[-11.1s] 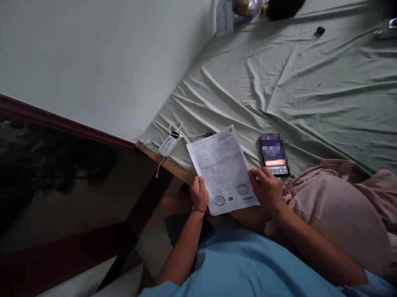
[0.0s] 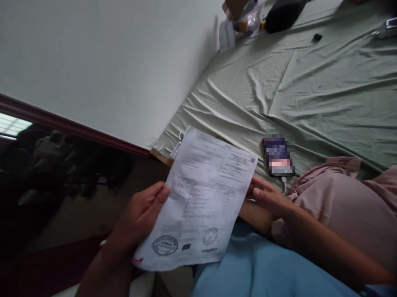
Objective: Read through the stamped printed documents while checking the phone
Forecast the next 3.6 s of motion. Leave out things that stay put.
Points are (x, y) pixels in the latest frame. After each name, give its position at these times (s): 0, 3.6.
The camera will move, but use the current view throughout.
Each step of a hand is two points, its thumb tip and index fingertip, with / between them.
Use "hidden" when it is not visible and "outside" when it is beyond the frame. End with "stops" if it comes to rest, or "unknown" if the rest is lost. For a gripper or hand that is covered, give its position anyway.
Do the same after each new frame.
stamped printed documents: (200, 198) (230, 179)
left hand: (172, 190)/(164, 206) (207, 183)/(207, 184)
right hand: (253, 191)/(236, 175) (252, 174)/(253, 176)

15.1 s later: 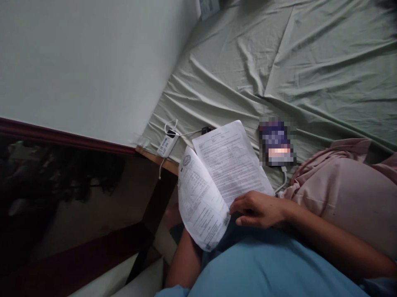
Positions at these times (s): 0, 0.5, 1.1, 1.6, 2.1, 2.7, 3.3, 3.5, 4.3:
stamped printed documents: (220, 178) (217, 184) (192, 186) (213, 200) (223, 189) (229, 200) (224, 200) (223, 197) (227, 214)
right hand: (238, 224)/(229, 219) (240, 225)/(231, 217) (244, 192)/(239, 194) (246, 180)/(239, 164) (249, 176)/(238, 170) (248, 174)/(241, 175) (248, 173)/(245, 162) (260, 166)/(258, 148) (251, 167)/(247, 159)

